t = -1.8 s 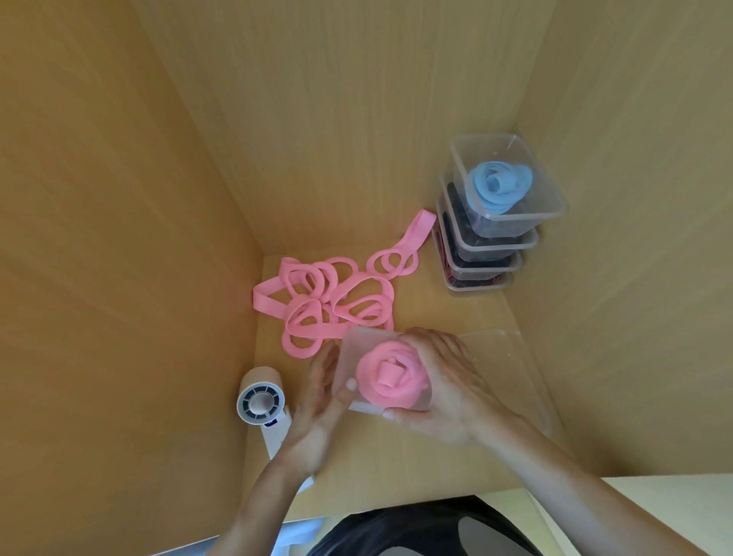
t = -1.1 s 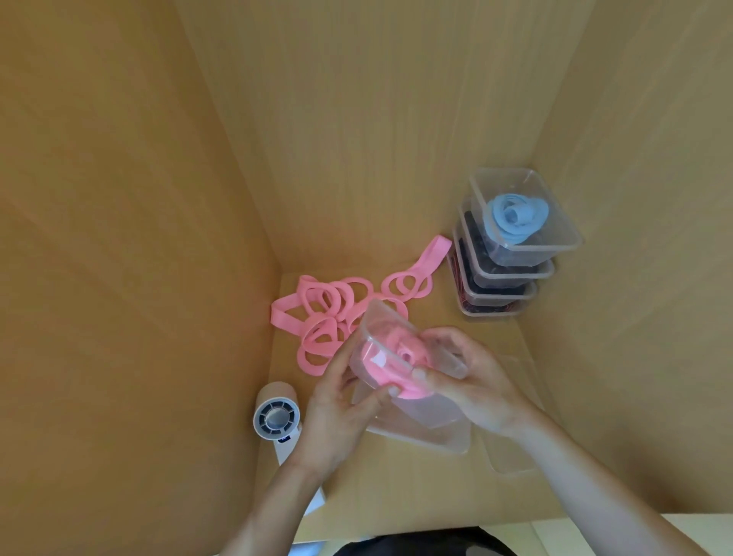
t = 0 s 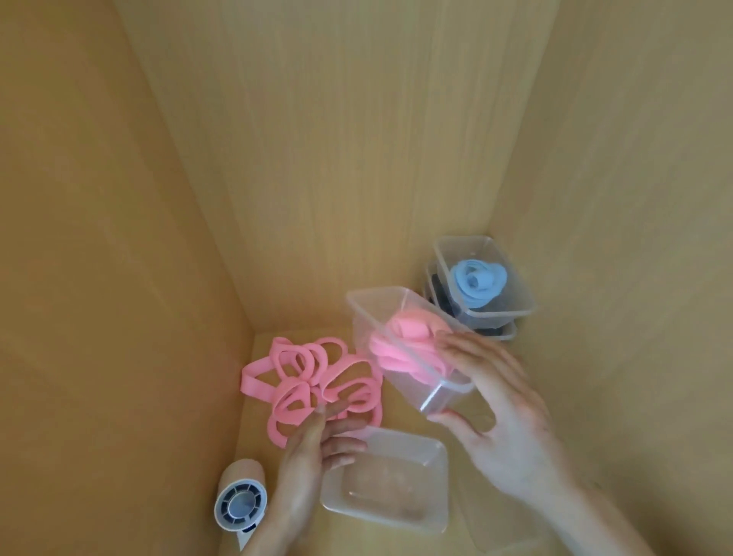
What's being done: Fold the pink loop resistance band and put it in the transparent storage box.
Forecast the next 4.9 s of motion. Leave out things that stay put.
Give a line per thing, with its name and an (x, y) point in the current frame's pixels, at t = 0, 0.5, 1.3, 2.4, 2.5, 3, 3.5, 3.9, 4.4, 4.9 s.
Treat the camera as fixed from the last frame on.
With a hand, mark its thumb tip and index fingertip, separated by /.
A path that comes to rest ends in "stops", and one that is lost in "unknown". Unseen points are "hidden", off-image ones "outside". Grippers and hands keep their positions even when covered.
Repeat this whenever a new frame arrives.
clear lidded box with coiled pink bands: (412, 346) (480, 263) (491, 252) stops
bunch of pink loop resistance bands: (349, 387) (349, 387) (349, 387) (356, 374) (359, 367) (378, 344) (406, 365) (373, 363) (302, 357) (301, 372)
left hand: (322, 405)/(351, 409) (323, 427)/(346, 434) (315, 446)/(333, 445) (288, 460)/(296, 456) (285, 459)/(299, 451) (354, 406)/(363, 405) (394, 400)/(369, 373) (349, 335)/(367, 350) (281, 322)/(276, 333) (289, 351)/(299, 347)
right hand: (427, 410)/(437, 342) (479, 315)/(482, 260) (477, 308)/(465, 277) (364, 399)/(355, 394) (372, 386)/(362, 385) (373, 344)/(373, 346) (408, 364)/(412, 372) (372, 360)/(375, 375) (377, 372)/(378, 379) (372, 356)/(366, 346)

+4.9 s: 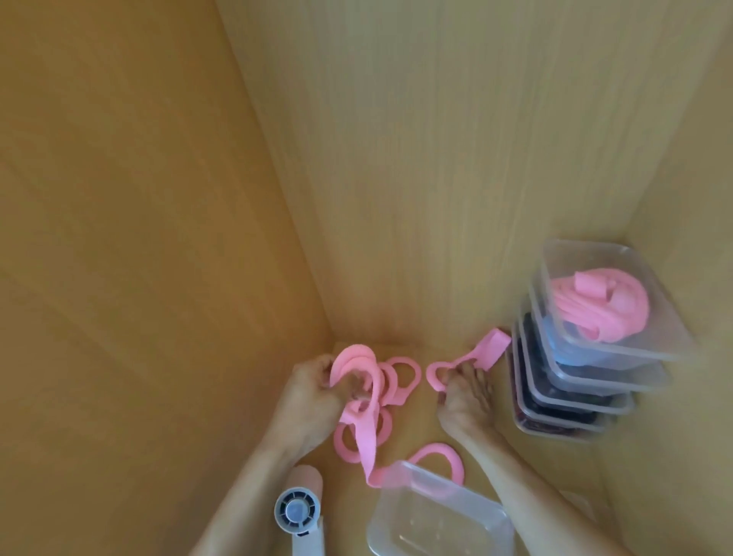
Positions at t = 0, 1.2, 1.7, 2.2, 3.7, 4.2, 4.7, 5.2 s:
bunch of pink loop resistance bands: (362, 401) (422, 348) (451, 312) (437, 309) (431, 277) (437, 280) (413, 292) (433, 259)
left hand: (352, 378)/(362, 376) (434, 321)/(438, 299) (451, 228)/(463, 206) (426, 170)/(444, 163) (430, 126)/(452, 123) (431, 159)/(454, 140) (395, 179)/(424, 174) (415, 303)/(461, 268)
right hand: (444, 389)/(439, 377) (438, 293)/(432, 294) (449, 208)/(459, 211) (447, 328)/(452, 327) (443, 329)/(441, 332) (477, 228)/(504, 177) (425, 162)/(432, 141) (436, 69)/(430, 50)

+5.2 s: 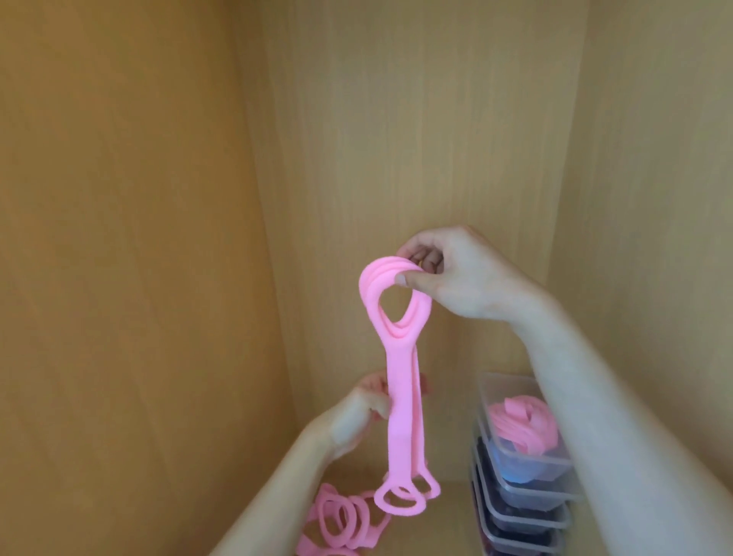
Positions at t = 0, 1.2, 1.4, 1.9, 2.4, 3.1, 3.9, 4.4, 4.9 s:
bunch of pink loop resistance bands: (402, 384) (356, 387) (351, 400) (347, 399) (378, 434) (396, 458) (378, 482) (381, 485) (373, 518)
left hand: (391, 417)/(421, 392) (343, 324)/(364, 320) (340, 326)/(359, 322) (314, 330)/(324, 322) (324, 422)/(340, 425) (364, 470)/(379, 471) (356, 496)/(370, 482) (367, 498)/(380, 480) (369, 536)/(382, 520)
right hand: (399, 278)/(397, 270) (387, 445)/(372, 452) (359, 464)/(341, 470) (371, 451)/(349, 437) (414, 429)/(412, 414) (402, 468)/(404, 448) (388, 495)/(389, 470) (401, 491)/(391, 460) (403, 511)/(383, 490)

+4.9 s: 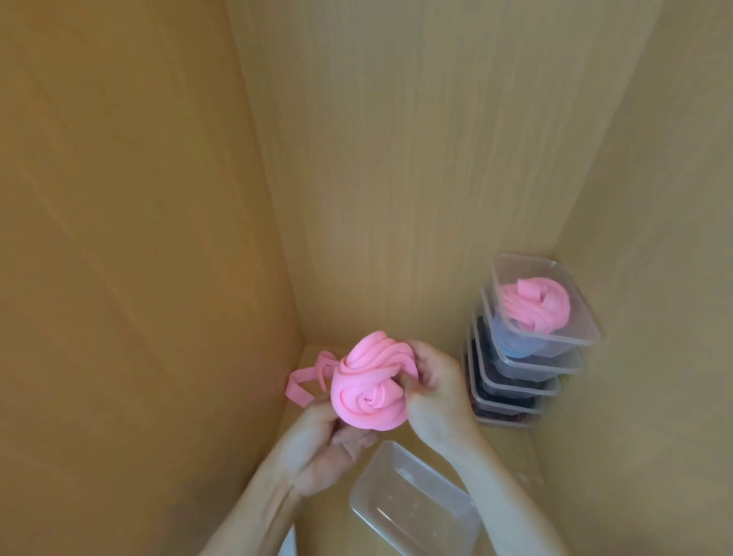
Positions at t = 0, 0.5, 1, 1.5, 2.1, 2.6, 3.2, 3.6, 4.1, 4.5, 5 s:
transparent storage box: (415, 502) (415, 502) (415, 502) (415, 502) (415, 502) (415, 502) (415, 502) (432, 505) (434, 497) (436, 490) (455, 492)
bunch of pink loop resistance bands: (373, 383) (387, 388) (398, 401) (386, 430) (408, 444) (395, 456) (411, 489) (403, 503) (400, 501) (402, 498) (418, 499)
left hand: (369, 397)/(383, 385) (381, 405)/(374, 407) (399, 413)/(399, 407) (383, 449)/(399, 424) (422, 479)/(410, 402) (385, 464)/(399, 441) (385, 489)/(386, 437) (399, 534)/(402, 454) (406, 526)/(397, 465) (414, 528)/(391, 471) (434, 527)/(428, 470)
right hand: (404, 378)/(385, 360) (402, 396)/(423, 361) (408, 406)/(406, 417) (393, 446)/(398, 436) (412, 462)/(410, 471) (416, 471)/(422, 485) (423, 477)/(430, 499) (412, 489)/(429, 519) (412, 491)/(420, 494) (413, 487)/(416, 479) outside

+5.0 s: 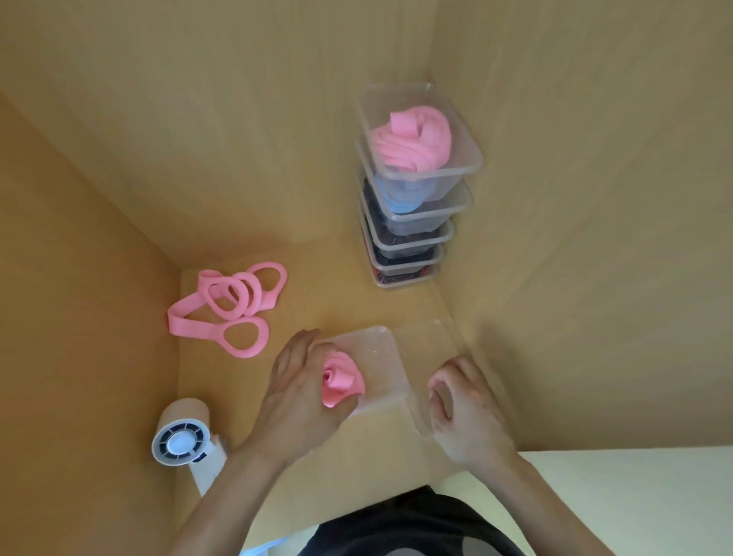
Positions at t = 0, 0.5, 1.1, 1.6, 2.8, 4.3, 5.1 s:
transparent storage box: (357, 370) (350, 372) (355, 376) (342, 383) (344, 377) (341, 377) (335, 376)
bunch of pink loop resistance bands: (340, 379) (347, 385) (342, 372) (328, 385) (328, 385) (337, 378) (322, 378)
transparent box lid: (435, 365) (442, 371) (409, 347) (324, 371) (343, 375) (339, 375) (333, 371)
left hand: (358, 398)/(342, 352) (361, 399)/(362, 367) (354, 375)/(340, 320) (260, 372)/(274, 362) (280, 381)/(293, 352) (359, 398)/(326, 334) (339, 429)/(286, 360)
right hand: (432, 400)/(435, 398) (415, 432)/(427, 434) (431, 403)/(436, 410) (396, 372)/(398, 377) (385, 332)/(378, 327) (346, 352)/(345, 320) (329, 419)/(332, 349)

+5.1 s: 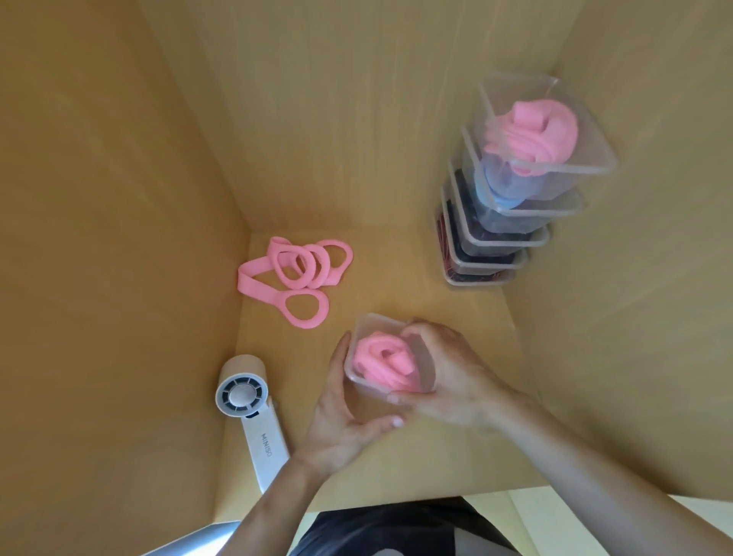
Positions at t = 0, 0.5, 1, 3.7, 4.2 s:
transparent storage box: (395, 362) (397, 365) (411, 341) (544, 92) (544, 92)
bunch of pink loop resistance bands: (385, 361) (382, 360) (398, 336) (543, 82) (543, 82)
transparent box lid: (395, 357) (399, 349) (416, 326) (549, 77) (549, 77)
transparent storage box: (369, 395) (391, 405) (399, 395) (352, 363) (352, 363)
left hand: (403, 414)/(350, 337) (406, 409)/(365, 338) (402, 430)/(336, 338) (262, 404)/(263, 401) (281, 407)/(294, 362)
right hand: (390, 403)/(399, 334) (389, 391)/(401, 338) (406, 373)/(418, 320) (298, 259)/(327, 252) (313, 248)/(313, 245)

